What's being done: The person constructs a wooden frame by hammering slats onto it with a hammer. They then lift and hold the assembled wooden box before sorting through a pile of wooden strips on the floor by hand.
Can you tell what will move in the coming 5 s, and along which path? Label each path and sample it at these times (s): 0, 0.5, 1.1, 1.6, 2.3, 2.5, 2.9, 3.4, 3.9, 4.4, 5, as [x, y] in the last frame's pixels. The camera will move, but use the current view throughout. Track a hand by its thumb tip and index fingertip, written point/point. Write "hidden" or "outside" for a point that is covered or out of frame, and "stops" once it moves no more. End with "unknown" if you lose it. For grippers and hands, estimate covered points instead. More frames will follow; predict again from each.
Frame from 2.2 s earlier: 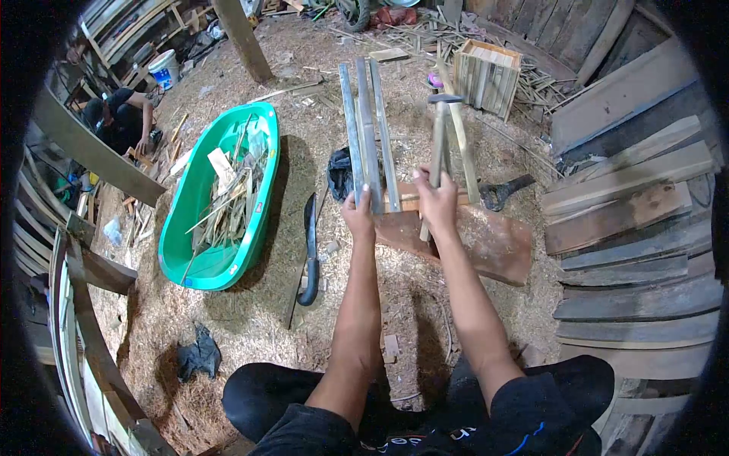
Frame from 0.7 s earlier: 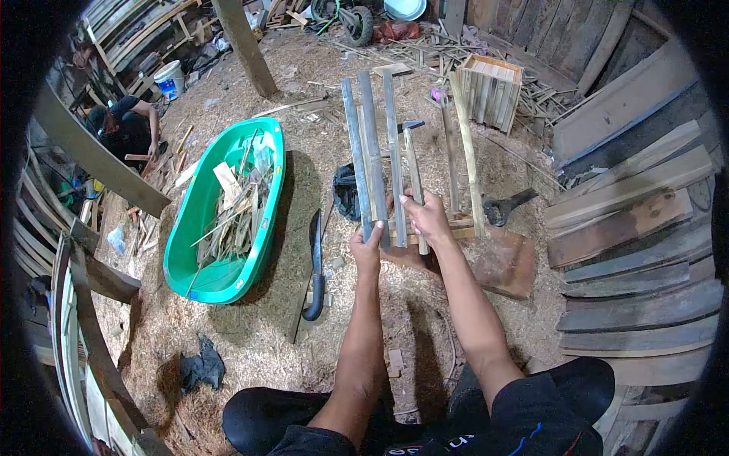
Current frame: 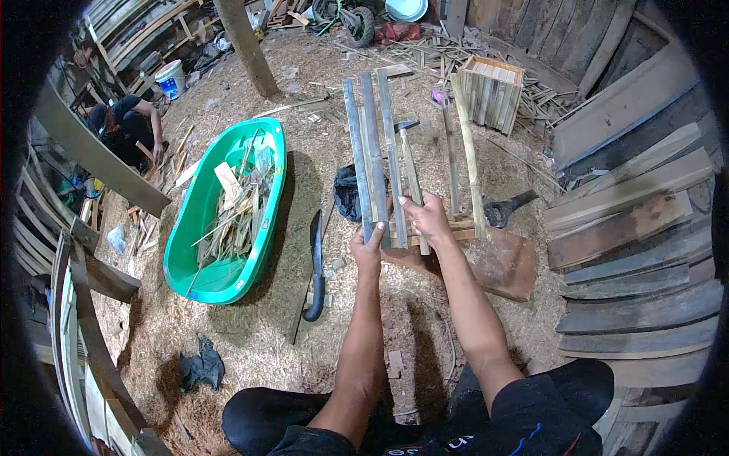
hammer with wooden handle: [412, 180] [416, 177] [413, 168] [412, 167] [414, 166] [419, 157] [421, 157] [416, 159] stops
narrow grey wooden slat: [392, 155] [397, 156] [396, 154] [395, 153] [401, 155] [407, 148] [410, 147] [400, 152] stops
left hand: [380, 224]/[382, 224] [378, 220]/[381, 218] [378, 208]/[379, 207] [384, 209]/[382, 204] [383, 203]/[381, 202] [388, 195]/[387, 195] [391, 192]/[390, 192] [395, 199]/[390, 199] [400, 202]/[393, 200] [403, 204]/[394, 199] [405, 207]/[405, 191]
right hand: [401, 198]/[403, 200] [403, 193]/[404, 194] [400, 181]/[402, 183] [400, 179]/[400, 181] [404, 172]/[402, 179] [410, 167]/[407, 175] [412, 164]/[409, 174] [404, 165]/[401, 172] [405, 167]/[403, 174] [406, 167]/[405, 174] [405, 166]/[409, 172]

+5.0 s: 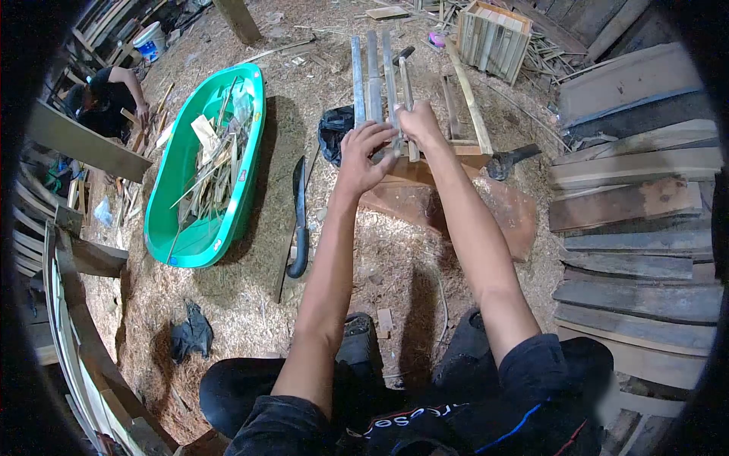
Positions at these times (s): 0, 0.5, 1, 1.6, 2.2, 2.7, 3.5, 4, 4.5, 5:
hammer with wooden handle: [408, 97] [403, 96] [436, 145] [434, 158] [434, 165] [445, 137] [439, 144] [424, 105] [428, 109] [428, 103]
narrow grey wooden slat: [391, 89] [388, 96] [387, 96] [386, 95] [390, 94] [391, 97] [391, 99] [394, 104] [388, 114] [397, 104]
wooden slatted box frame: [421, 125] [420, 125] [417, 123] [420, 125] [420, 126] [420, 128] [420, 128] [423, 138] stops
left hand: [394, 152]/[395, 133] [399, 147]/[396, 135] [401, 146]/[397, 134] [400, 146]/[397, 132] [399, 148]/[397, 133] [399, 153]/[396, 134] [400, 154]/[395, 135] [399, 199]/[400, 189] [384, 167]/[383, 168] [385, 168]/[384, 167]
right hand: [396, 107]/[401, 113] [393, 107]/[399, 109] [436, 157]/[432, 145] [451, 193]/[452, 160] [449, 195]/[449, 163] [443, 173]/[446, 138] [432, 176]/[437, 169] [397, 122]/[411, 119] [395, 143]/[397, 134] [401, 138]/[400, 130]

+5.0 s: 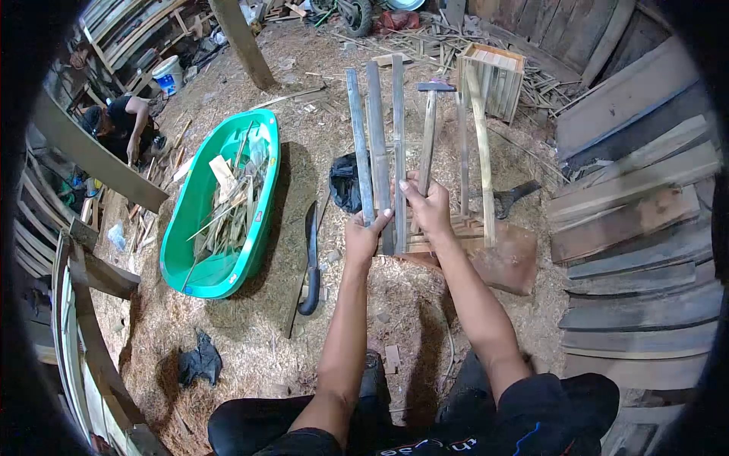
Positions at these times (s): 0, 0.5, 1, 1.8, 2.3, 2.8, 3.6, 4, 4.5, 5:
hammer with wooden handle: [427, 150] [423, 149] [423, 150] [424, 152] [426, 153] [422, 147] [413, 132] [442, 123] [436, 211] [439, 214]
narrow grey wooden slat: [400, 153] [400, 152] [400, 154] [398, 154] [399, 153] [399, 152] [397, 142] stops
wooden slatted box frame: [424, 187] [424, 189] [424, 188] [423, 188] [423, 188] [423, 185] [422, 168] [420, 168] [422, 175] [425, 173]
left hand: [390, 212]/[390, 211] [390, 211]/[390, 212] [391, 207]/[389, 208] [397, 213]/[393, 214] [397, 212]/[394, 212] [381, 214]/[369, 193] [401, 197]/[400, 187] stops
right hand: [403, 184]/[403, 177] [406, 179]/[404, 175] [406, 180]/[405, 175] [404, 181]/[403, 174] [405, 181]/[404, 176] [404, 172]/[403, 168] [401, 148]/[404, 149] [423, 138]/[422, 142] [453, 245]/[452, 226] [458, 246]/[460, 219]

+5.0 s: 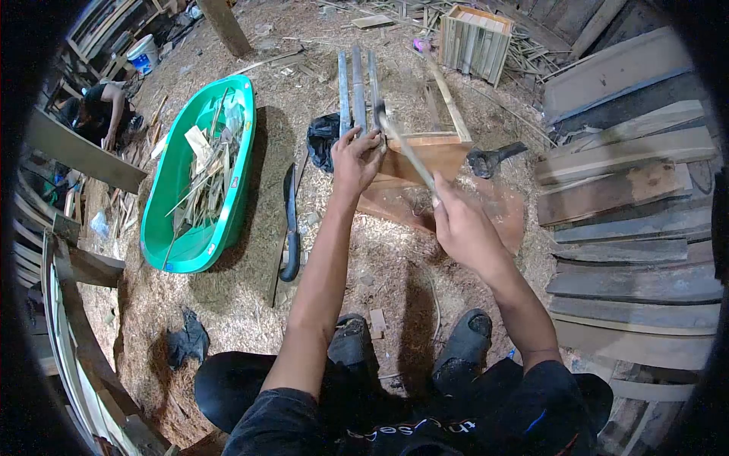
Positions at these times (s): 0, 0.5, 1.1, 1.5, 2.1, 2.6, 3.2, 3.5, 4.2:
hammer with wooden handle: [419, 166] [414, 153] [433, 115] [416, 102] [394, 153] [390, 165] [398, 171] [395, 148] [399, 178]
left hand: [379, 150]/[376, 138] [381, 151]/[377, 140] [381, 155]/[377, 137] [341, 122]/[352, 132] [342, 133]/[352, 138] [343, 135]/[354, 142] [343, 131]/[353, 136] [345, 130]/[342, 126] [379, 147]/[343, 123]
right hand: [441, 199]/[443, 172] [442, 198]/[441, 169] [439, 160]/[445, 149] [414, 128]/[423, 120] [394, 185]/[400, 192] [398, 202]/[395, 203] [400, 205]/[393, 209] [394, 172]/[387, 181] [400, 206]/[396, 215]

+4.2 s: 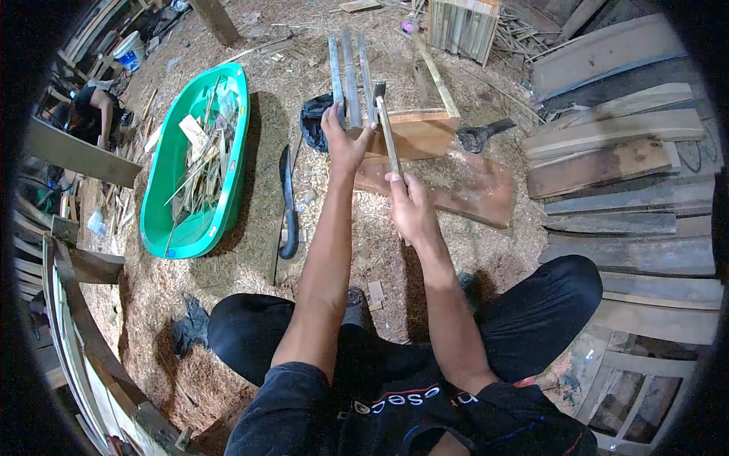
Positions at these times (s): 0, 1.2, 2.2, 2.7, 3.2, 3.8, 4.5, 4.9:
hammer with wooden handle: [392, 150] [389, 147] [386, 140] [395, 127] [392, 148] [391, 151] [390, 153] [390, 131]
right hand: [394, 176]/[391, 185] [395, 170]/[394, 183] [393, 166]/[391, 171] [401, 166]/[396, 171] [401, 171]/[402, 178] [398, 174]/[398, 181] [397, 179]/[396, 177] [400, 174]/[397, 186]

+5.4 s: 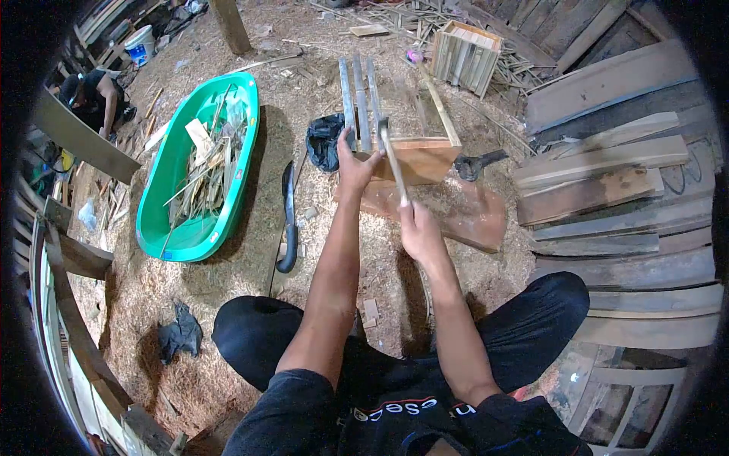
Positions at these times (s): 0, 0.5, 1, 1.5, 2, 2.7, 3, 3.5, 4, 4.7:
hammer with wooden handle: [398, 178] [407, 160] [398, 161] [406, 153] [403, 176] [412, 170] [401, 164] [399, 173] [406, 160] [402, 169]

